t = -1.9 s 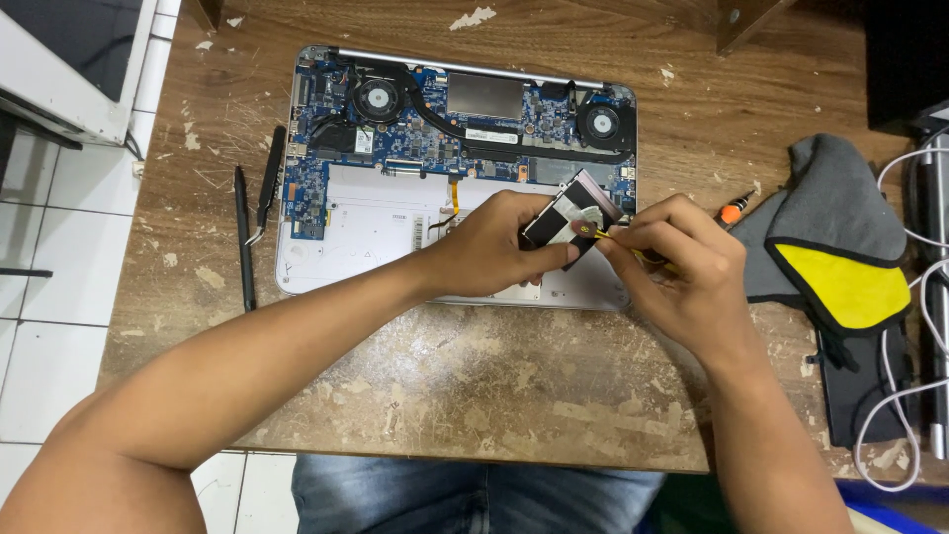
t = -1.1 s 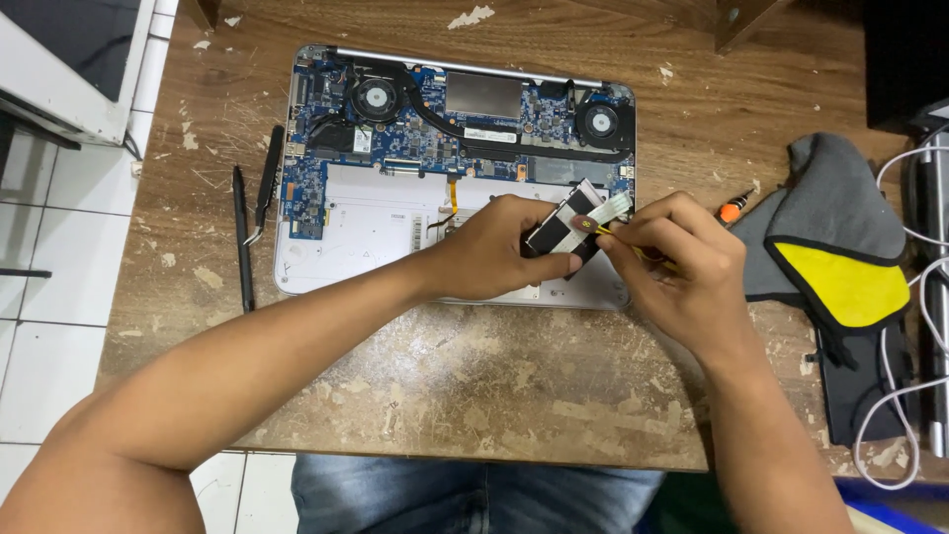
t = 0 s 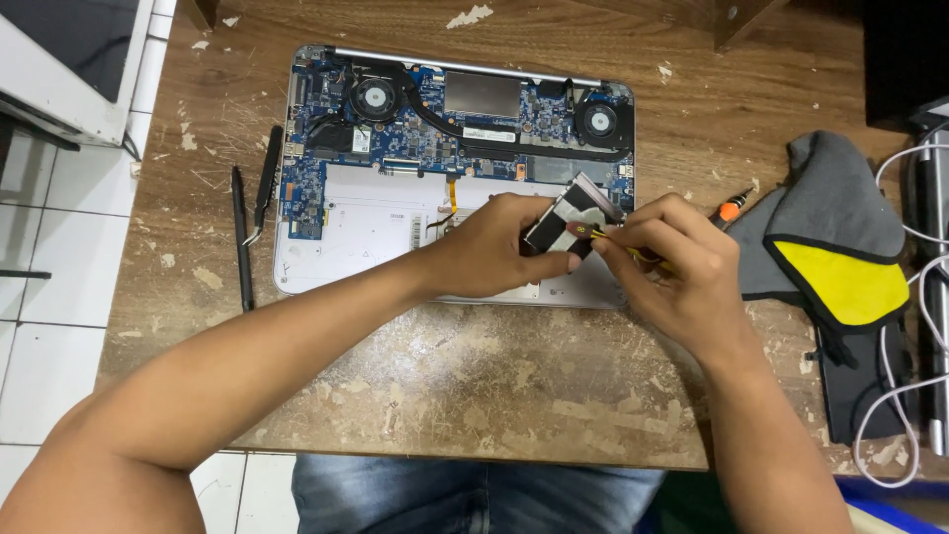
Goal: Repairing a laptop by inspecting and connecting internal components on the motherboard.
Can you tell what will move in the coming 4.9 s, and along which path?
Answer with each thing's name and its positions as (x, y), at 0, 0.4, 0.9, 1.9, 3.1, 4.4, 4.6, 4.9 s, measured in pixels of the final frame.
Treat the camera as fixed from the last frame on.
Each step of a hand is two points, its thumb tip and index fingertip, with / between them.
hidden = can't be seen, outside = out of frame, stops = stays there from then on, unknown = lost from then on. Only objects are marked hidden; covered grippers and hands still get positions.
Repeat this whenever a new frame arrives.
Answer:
black laptop module with white ribbon cable: (569, 221) (574, 225) (562, 206) (554, 237) stops
small yellow-handled brush: (627, 248) (656, 230) (655, 230) (609, 255) (627, 249) (588, 287) (586, 289) (592, 284)
left hand: (580, 258)/(565, 259) (581, 267)/(556, 266) (568, 205)/(581, 216) (574, 203)/(587, 216) (571, 200)/(596, 218) (579, 197)/(575, 247) (577, 195)/(572, 248) (576, 198)/(568, 250)
right hand: (598, 235)/(612, 243) (630, 208)/(645, 220) (632, 209)/(647, 226) (587, 243)/(591, 252) (606, 228)/(611, 243) (570, 278)/(571, 287) stops

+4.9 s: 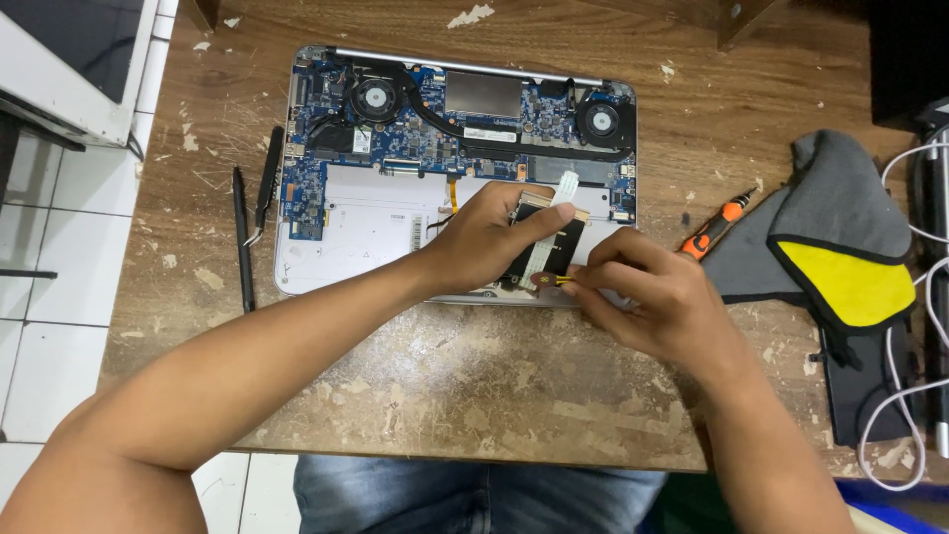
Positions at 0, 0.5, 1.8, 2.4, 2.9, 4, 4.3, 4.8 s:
small yellow-handled brush: (592, 285) (612, 265) (594, 282) (586, 280) (600, 271) (603, 264) (602, 264) (609, 259)
left hand: (574, 200)/(566, 251) (583, 212)/(564, 263) (547, 186)/(549, 229) (549, 188)/(552, 230) (552, 187)/(560, 228) (554, 189)/(564, 228) (552, 189)/(565, 228) (575, 199)/(556, 255)
right hand: (573, 282)/(575, 290) (593, 257)/(599, 267) (578, 282)/(580, 290) (573, 271)/(580, 290) (585, 259)/(589, 271) (586, 253)/(594, 266) (589, 253)/(594, 265) (593, 247)/(595, 261)

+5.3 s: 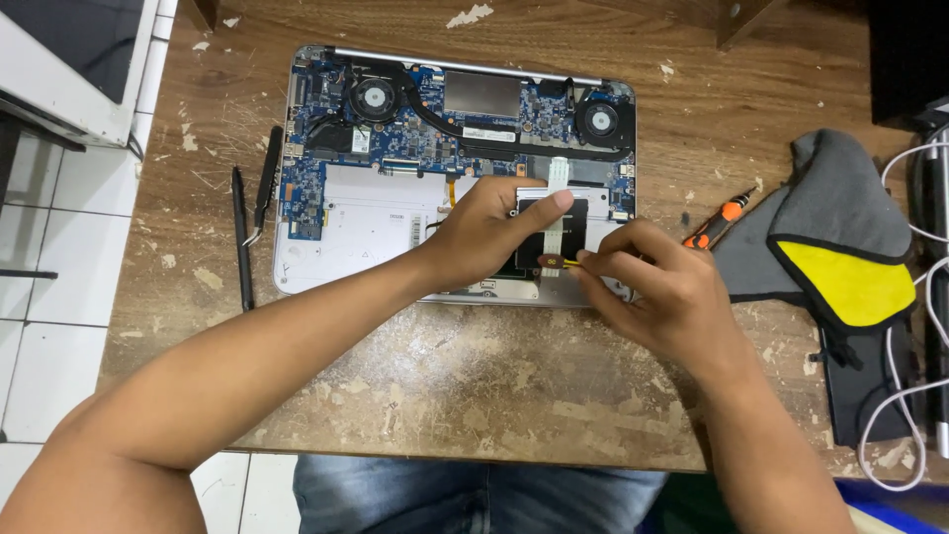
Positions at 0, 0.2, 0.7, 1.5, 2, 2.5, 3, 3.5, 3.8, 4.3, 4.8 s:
black laptop module with white ribbon cable: (550, 231) (552, 232) (551, 233) (547, 231) (550, 235) (542, 230) (543, 232) (544, 232) (543, 236) (545, 230) (542, 209)
small yellow-handled brush: (599, 271) (609, 261) (612, 253) (595, 279) (605, 263) (604, 269) (606, 261) (598, 281) (616, 264) (660, 245) (612, 281)
left hand: (554, 188)/(543, 239) (560, 193)/(548, 247) (567, 190)/(564, 244) (558, 187)/(540, 244) (563, 197)/(538, 251) (544, 187)/(539, 235) (563, 196)/(549, 244) (554, 197)/(539, 246) (555, 199)/(540, 247) (564, 186)/(563, 227) (555, 168)/(568, 179)
right hand: (582, 263)/(586, 275) (588, 251)/(593, 263) (592, 247)/(598, 258) (573, 277)/(578, 284) (584, 256)/(591, 267) (584, 261)/(589, 272) (591, 255)/(594, 265) (579, 278)/(584, 288) (596, 255)/(606, 267) (641, 228)/(644, 227) (584, 277)/(583, 278)

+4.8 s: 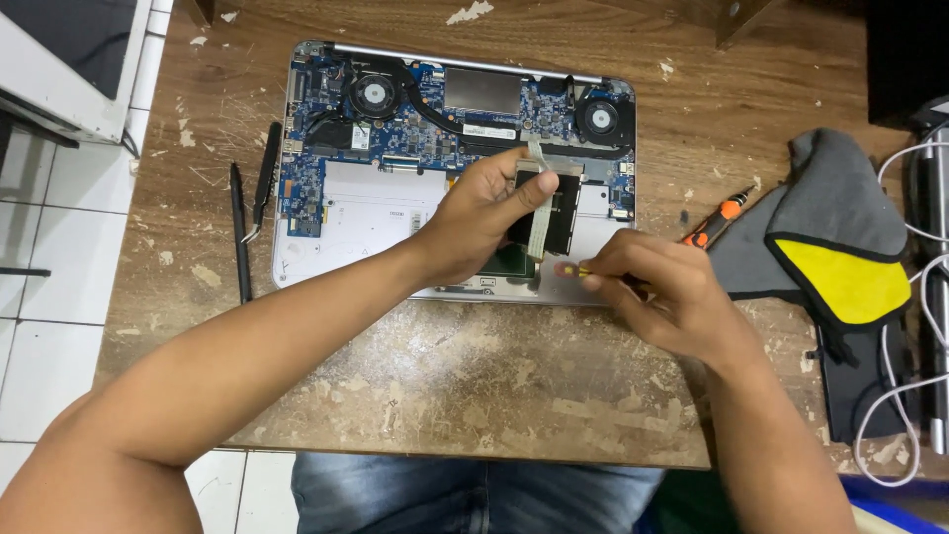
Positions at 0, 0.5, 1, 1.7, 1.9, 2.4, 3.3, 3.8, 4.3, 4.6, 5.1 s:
black laptop module with white ribbon cable: (543, 209) (553, 230) (555, 235) (555, 232) (555, 233) (550, 230) (551, 224) (552, 225) (548, 235) stops
small yellow-handled brush: (612, 280) (630, 251) (663, 238) (654, 236) (654, 250) (644, 247) (639, 234) (652, 235) (637, 236) (649, 241) (641, 249)
left hand: (556, 168)/(569, 179) (566, 197)/(580, 192) (570, 207)/(581, 205) (568, 209)/(579, 208) (573, 207)/(569, 208) (566, 206)/(579, 203) (565, 192)/(578, 187) (566, 199)/(581, 196) (562, 199)/(565, 194) (571, 210)/(571, 201) (568, 210)/(568, 202)
right hand: (585, 276)/(584, 277) (605, 248)/(611, 254) (636, 219)/(646, 220) (631, 217)/(640, 233) (631, 239)/(645, 244) (622, 235)/(629, 240) (614, 216)/(622, 221) (626, 218)/(635, 220) (612, 220)/(620, 222) (628, 225)/(633, 225) (610, 234)/(619, 235)

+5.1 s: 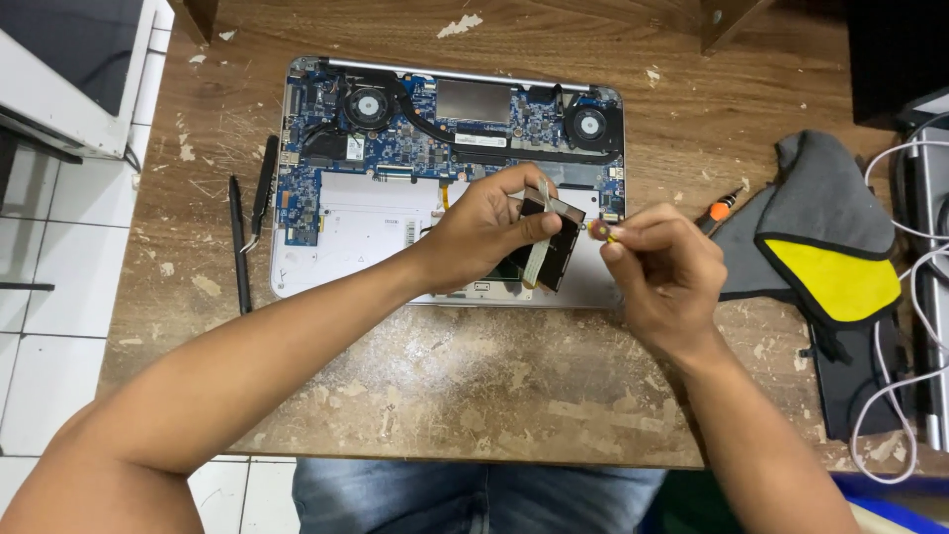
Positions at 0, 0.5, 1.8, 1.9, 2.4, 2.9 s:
right hand: (599, 237)/(608, 238) (603, 229)/(610, 234) (610, 228)/(616, 233) (604, 234)/(613, 238) (610, 237)/(622, 237) (614, 239)/(627, 240)

